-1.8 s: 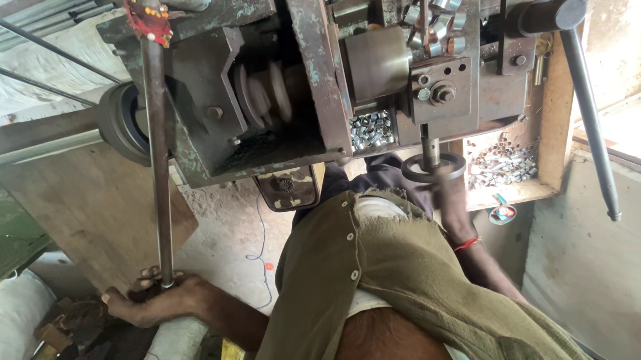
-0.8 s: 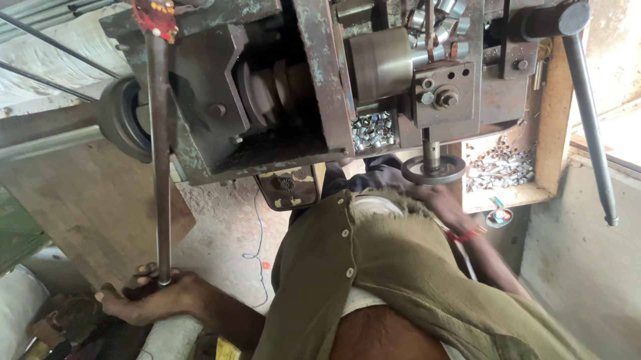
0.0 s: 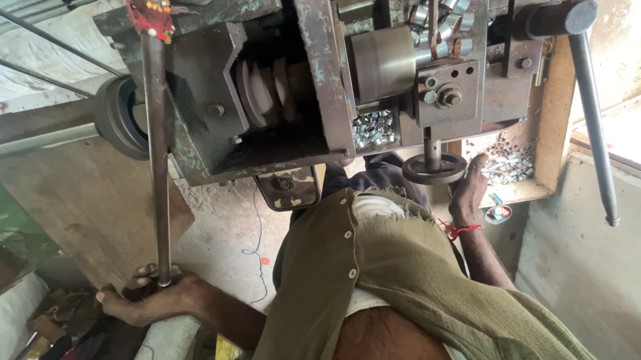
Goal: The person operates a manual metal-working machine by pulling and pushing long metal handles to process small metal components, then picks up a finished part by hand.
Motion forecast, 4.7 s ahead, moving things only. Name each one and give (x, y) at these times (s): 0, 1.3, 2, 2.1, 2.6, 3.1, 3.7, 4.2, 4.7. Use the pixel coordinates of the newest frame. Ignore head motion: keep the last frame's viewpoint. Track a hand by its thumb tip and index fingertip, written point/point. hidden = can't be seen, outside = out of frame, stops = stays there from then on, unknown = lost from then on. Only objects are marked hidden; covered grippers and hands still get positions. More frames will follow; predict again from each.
left hand: (97, 295)/(111, 274) (113, 295)/(118, 275) (93, 295)/(113, 280) (98, 295)/(110, 274) (101, 293)/(110, 275) (99, 293)/(107, 273) (115, 297)/(124, 277) (91, 296)/(100, 270) (96, 290)/(110, 272)
right hand: (488, 158)/(452, 174) (436, 167)/(422, 167) (416, 193)/(412, 179) (473, 164)/(447, 167) (490, 155)/(455, 173) (406, 178)/(404, 172) (426, 167)/(414, 166) (425, 170)/(421, 167) (486, 160)/(451, 173)

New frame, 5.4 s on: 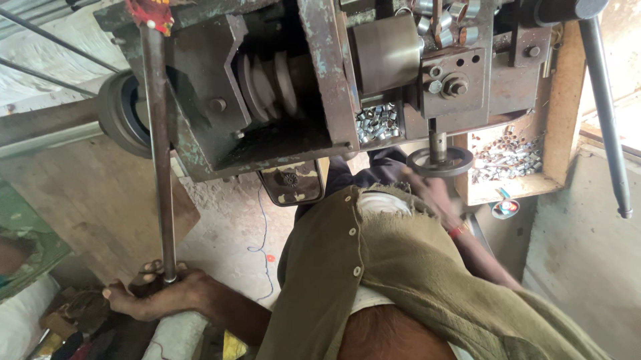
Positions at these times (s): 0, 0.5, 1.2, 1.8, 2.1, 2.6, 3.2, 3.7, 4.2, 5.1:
right hand: (410, 172)/(412, 170) (409, 169)/(414, 168) (414, 171)/(412, 166) (498, 151)/(469, 174) (497, 142)/(466, 165) (448, 161)/(441, 160) (419, 170)/(418, 164) (420, 176)/(415, 176) (493, 149)/(456, 158) (439, 186)/(427, 182)

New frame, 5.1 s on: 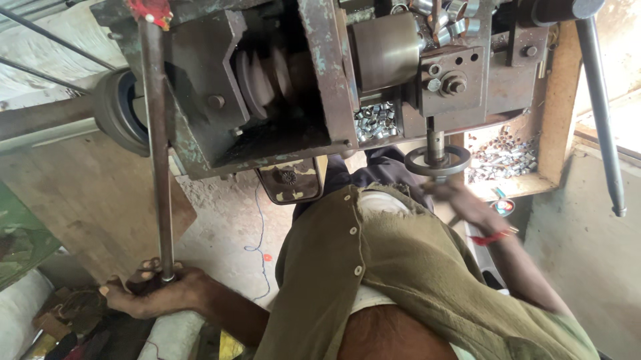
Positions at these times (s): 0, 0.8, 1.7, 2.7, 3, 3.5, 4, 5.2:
left hand: (102, 290)/(114, 271) (98, 289)/(108, 265) (104, 288)/(111, 265) (137, 290)/(126, 274) (99, 292)/(110, 263) (99, 288)/(113, 265) (101, 289)/(111, 267) (114, 292)/(122, 274)
right hand: (437, 188)/(425, 184) (421, 164)/(420, 158) (493, 152)/(469, 178) (432, 161)/(424, 163) (431, 179)/(426, 174) (474, 158)/(448, 159) (494, 154)/(466, 177) (426, 170)/(420, 161)

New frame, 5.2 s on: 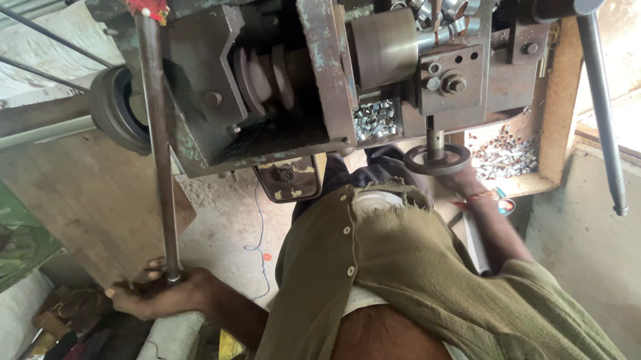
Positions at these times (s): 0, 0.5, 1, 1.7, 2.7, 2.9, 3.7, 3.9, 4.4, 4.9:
left hand: (110, 292)/(118, 274) (96, 289)/(111, 268) (98, 286)/(113, 268) (97, 289)/(110, 267) (93, 290)/(103, 267) (94, 288)/(103, 267) (99, 288)/(107, 267) (102, 287)/(106, 271) (100, 290)/(117, 268) (92, 290)/(113, 270)
right hand: (422, 167)/(417, 159) (407, 176)/(404, 169) (491, 145)/(458, 169) (411, 161)/(411, 167) (446, 165)/(442, 160) (411, 174)/(411, 170) (489, 145)/(453, 162) (464, 160)/(443, 178) (434, 183)/(422, 179) (402, 181)/(402, 158)

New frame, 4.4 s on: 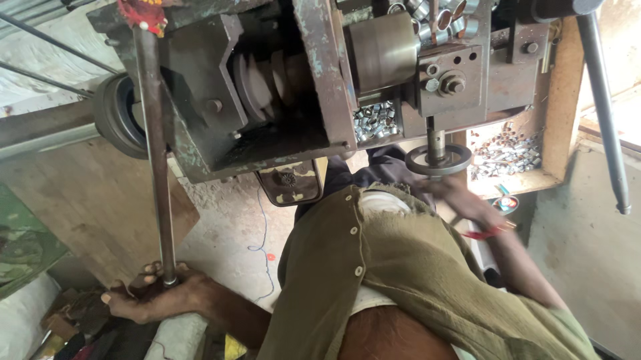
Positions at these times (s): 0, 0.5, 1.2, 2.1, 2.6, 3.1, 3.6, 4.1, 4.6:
left hand: (107, 297)/(123, 274) (99, 297)/(119, 276) (98, 297)/(109, 275) (102, 293)/(117, 273) (142, 291)/(135, 278) (100, 292)/(110, 268) (106, 291)/(116, 275) stops
right hand: (438, 183)/(425, 180) (405, 183)/(405, 159) (486, 150)/(454, 168) (417, 158)/(415, 158) (424, 161)/(418, 159) (447, 158)/(442, 153) (490, 150)/(457, 168) (493, 146)/(456, 164) (441, 161)/(440, 163)

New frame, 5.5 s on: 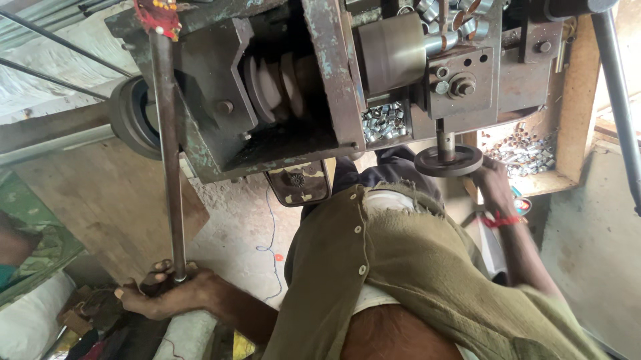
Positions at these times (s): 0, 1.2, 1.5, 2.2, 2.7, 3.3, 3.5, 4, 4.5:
left hand: (116, 292)/(125, 272) (121, 292)/(132, 275) (120, 293)/(133, 274) (118, 295)/(131, 270) (116, 290)/(130, 272) (121, 287)/(131, 270) (123, 291)/(136, 272) (115, 290)/(130, 274) (170, 269)/(139, 296)
right hand: (458, 165)/(456, 160) (488, 156)/(467, 175) (439, 162)/(441, 169) (424, 175)/(423, 174) (443, 174)/(435, 175) (510, 155)/(473, 170) (512, 151)/(479, 159) (448, 160)/(447, 167) (447, 162)/(436, 161)

